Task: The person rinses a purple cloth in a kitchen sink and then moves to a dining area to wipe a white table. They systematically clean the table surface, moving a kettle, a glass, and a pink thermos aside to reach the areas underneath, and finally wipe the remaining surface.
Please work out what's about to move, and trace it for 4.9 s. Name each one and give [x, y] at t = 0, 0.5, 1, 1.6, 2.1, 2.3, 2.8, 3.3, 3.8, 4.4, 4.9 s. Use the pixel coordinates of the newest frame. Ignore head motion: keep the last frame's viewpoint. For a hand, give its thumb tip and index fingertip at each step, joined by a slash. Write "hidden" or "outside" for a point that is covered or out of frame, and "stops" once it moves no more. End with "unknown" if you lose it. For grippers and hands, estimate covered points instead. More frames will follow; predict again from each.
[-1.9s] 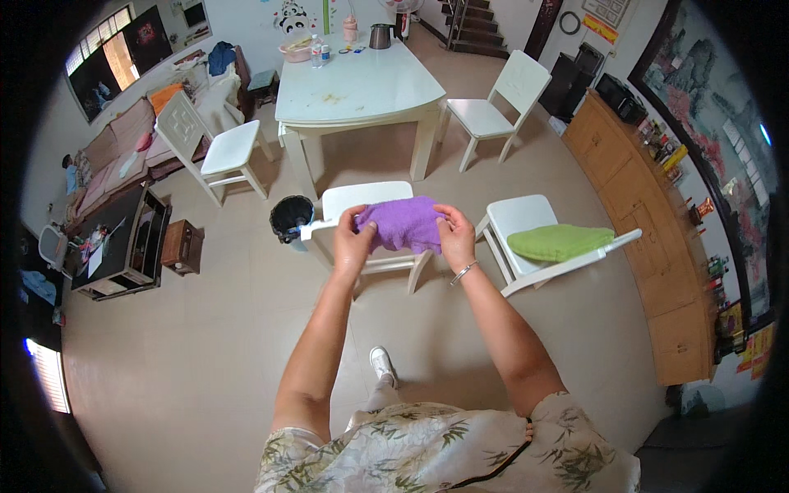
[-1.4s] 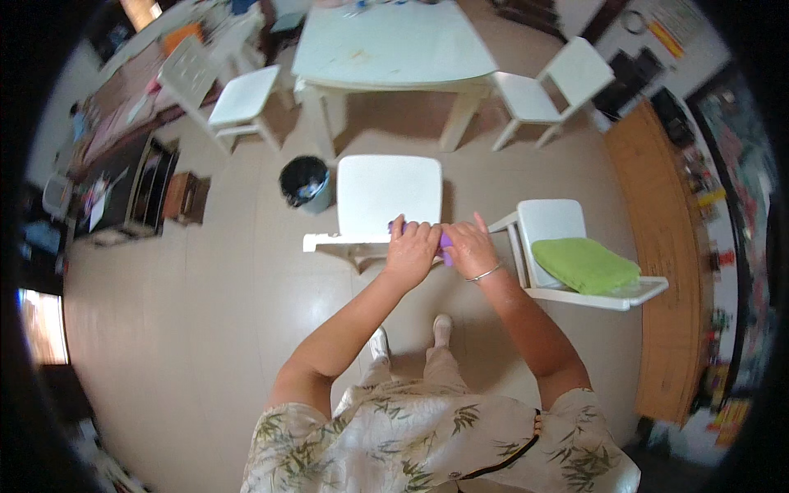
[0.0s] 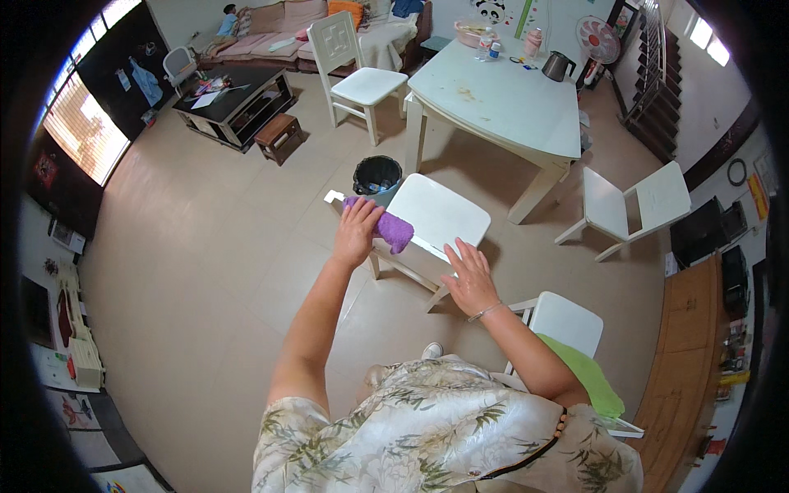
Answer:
purple cloth: [382, 224] [375, 226] [419, 257] [425, 275] [503, 194] [537, 170] [552, 142] [542, 135] [565, 149] [559, 134] [557, 129]
left hand: [374, 229]/[382, 208] [327, 271]/[315, 251] [396, 261]/[383, 250] [416, 274]/[407, 273] [499, 196]/[492, 196] [529, 164]/[522, 162] [542, 152]/[538, 143] [534, 140]/[535, 131] [542, 150]/[542, 142] [558, 139]/[559, 132] [555, 138]/[552, 129]
right hand: [444, 278]/[447, 246] [401, 240]/[387, 223] [452, 268]/[433, 262] [456, 278]/[435, 270] [524, 193]/[512, 190] [556, 170]/[546, 164] [565, 153]/[561, 142] [541, 142]/[539, 133] [562, 158]/[562, 148] [561, 144]/[557, 132] [563, 139]/[556, 128]

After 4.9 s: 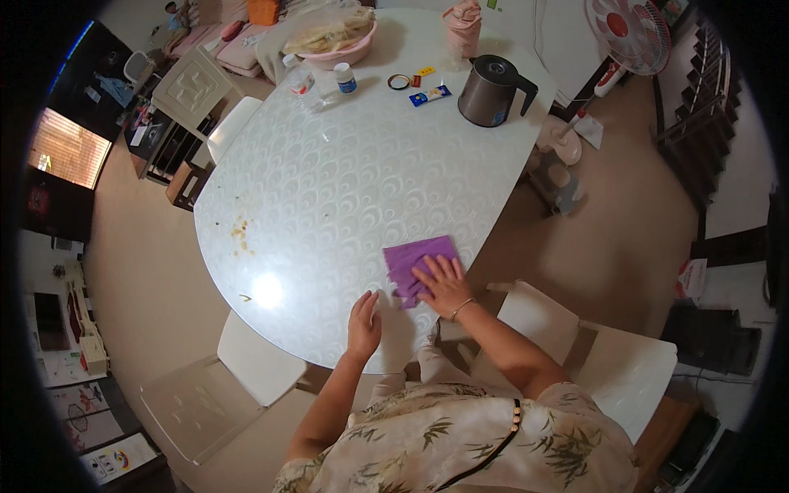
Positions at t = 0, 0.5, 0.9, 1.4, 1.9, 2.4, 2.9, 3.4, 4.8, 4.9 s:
purple cloth: [419, 267] [389, 249] [422, 271] [330, 231] [373, 246] [291, 265] [324, 310] [333, 331] [286, 277] [310, 298]
left hand: [377, 315]/[376, 295] [372, 341]/[369, 321] [396, 332]/[394, 306] [360, 318]/[344, 299] [392, 268]/[367, 257] [314, 275]/[291, 279] [355, 327]/[327, 325] [362, 354]/[333, 347] [313, 301]/[287, 296] [339, 319]/[311, 315]
right hand: [420, 293]/[417, 264] [385, 273]/[383, 246] [423, 293]/[416, 268] [338, 252]/[325, 228] [413, 276]/[394, 261] [327, 284]/[305, 276] [361, 326]/[335, 320] [365, 351]/[340, 342] [312, 298]/[291, 287] [341, 316]/[316, 306]

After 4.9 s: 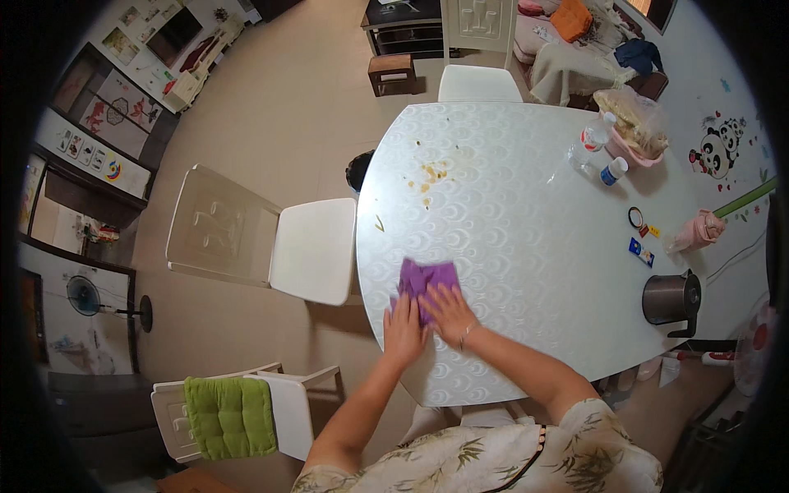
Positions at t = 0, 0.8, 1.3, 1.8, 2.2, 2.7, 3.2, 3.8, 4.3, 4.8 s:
purple cloth: [427, 285] [412, 313] [513, 359] [597, 340] [599, 267] [553, 204] [565, 327] [591, 251] [612, 343] [580, 327]
left hand: [427, 324]/[413, 297] [392, 354]/[396, 327] [479, 385]/[497, 364] [571, 364]/[586, 343] [588, 300]/[591, 274] [546, 239]/[541, 215] [546, 369]/[554, 341] [571, 286]/[577, 264] [583, 370]/[596, 351] [554, 373]/[568, 343]
right hand: [430, 322]/[423, 295] [407, 352]/[404, 324] [493, 387]/[506, 364] [580, 361]/[593, 340] [592, 292]/[595, 268] [553, 230]/[551, 207] [560, 359]/[562, 332] [580, 279]/[588, 254] [591, 368]/[605, 346] [567, 359]/[575, 332]

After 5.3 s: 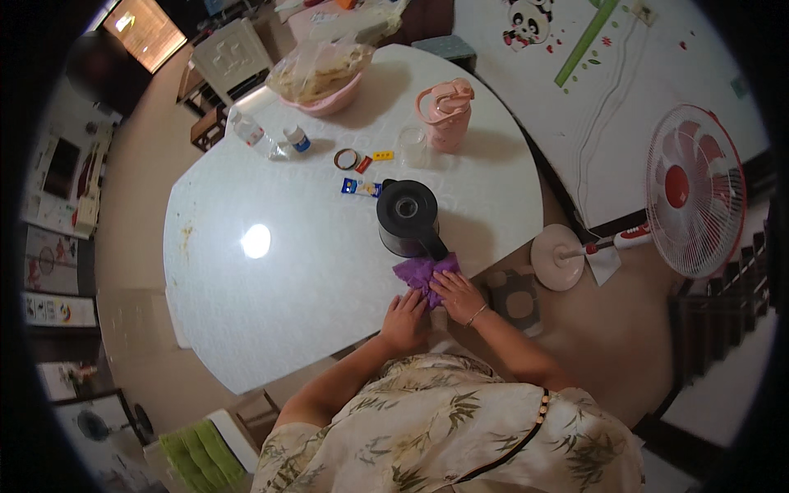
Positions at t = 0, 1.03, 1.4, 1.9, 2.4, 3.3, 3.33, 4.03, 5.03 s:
purple cloth: [425, 275] [362, 268] [338, 247] [326, 249] [349, 279] [332, 300] [332, 300] [331, 310] [403, 232]
dark steel electric kettle: [408, 218] [408, 218] [408, 218] [408, 218] [408, 218] [340, 217] [329, 219] [264, 236] [264, 236]
left hand: [429, 331]/[425, 298] [373, 324]/[361, 296] [334, 290]/[327, 269] [331, 295]/[320, 271] [359, 309]/[351, 284] [356, 324]/[349, 299] [355, 324]/[349, 300] [323, 321]/[302, 305] [375, 294]/[373, 270]
right hand: [443, 301]/[433, 283] [380, 301]/[367, 276] [348, 273]/[337, 247] [336, 278]/[325, 252] [404, 309]/[399, 290] [381, 235]/[382, 214] [372, 235]/[372, 216] [314, 250]/[313, 220] [401, 246]/[399, 217]

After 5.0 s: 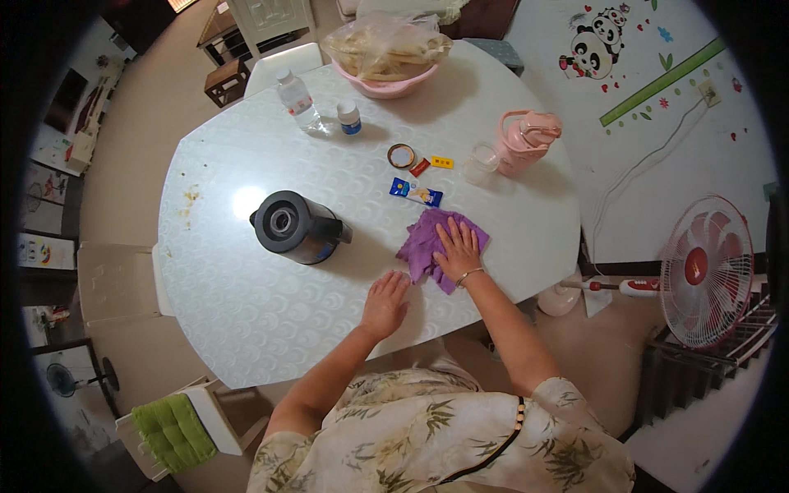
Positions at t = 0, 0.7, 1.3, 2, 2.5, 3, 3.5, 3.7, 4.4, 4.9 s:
purple cloth: [441, 245] [481, 244] [418, 199] [401, 205] [492, 250] [493, 295] [486, 251] [524, 237] [510, 226] [448, 178]
blue snack packet: [415, 192] [388, 168] [379, 161] stops
clear drinking glass: [481, 163] [481, 163] [481, 163] [481, 163] [481, 163] [481, 163] [481, 163] [481, 163] [422, 216] [379, 213]
left hand: [404, 306]/[407, 281] [405, 198]/[401, 176] [412, 230]/[404, 208] [388, 243]/[383, 221] [415, 307]/[421, 285] [390, 319]/[390, 294] [407, 293]/[405, 268] [448, 240]/[435, 206] [431, 227]/[398, 210] [390, 226]/[353, 213]
right hand: [436, 259]/[441, 228] [473, 266]/[477, 234] [405, 241]/[398, 207] [401, 246]/[386, 218] [486, 270]/[483, 242] [481, 308]/[480, 284] [462, 263]/[467, 234] [500, 248]/[502, 222] [490, 255]/[488, 224] [426, 209]/[421, 183]

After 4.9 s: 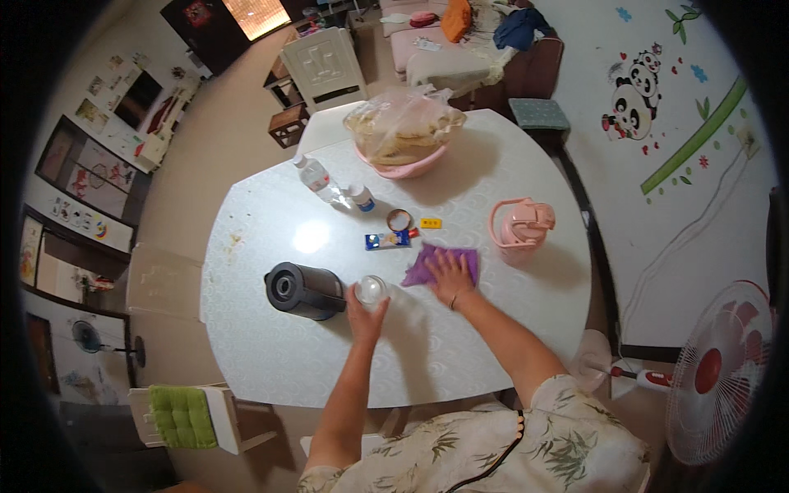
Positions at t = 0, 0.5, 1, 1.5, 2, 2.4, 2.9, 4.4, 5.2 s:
purple cloth: [441, 265] [473, 275] [531, 303] [559, 285] [567, 276] [567, 276] [535, 278] [539, 254] [571, 249]
pink thermos: [523, 229] [523, 229] [523, 229] [523, 229] [516, 232] [445, 280] [429, 282] stops
left hand: [387, 301]/[356, 285] [386, 290]/[352, 271] [395, 305]/[362, 293] [486, 236]/[480, 234] [478, 239]/[483, 243] [398, 287]/[406, 291] [390, 304]/[404, 301] [389, 312]/[398, 303] [385, 309]/[386, 295]
right hand: [429, 287]/[429, 261] [458, 294]/[460, 267] [514, 314]/[518, 288] [543, 288]/[549, 269] [518, 264]/[532, 230] [458, 314]/[459, 273] [511, 306]/[513, 283] [521, 289]/[518, 266] [553, 274]/[559, 251]

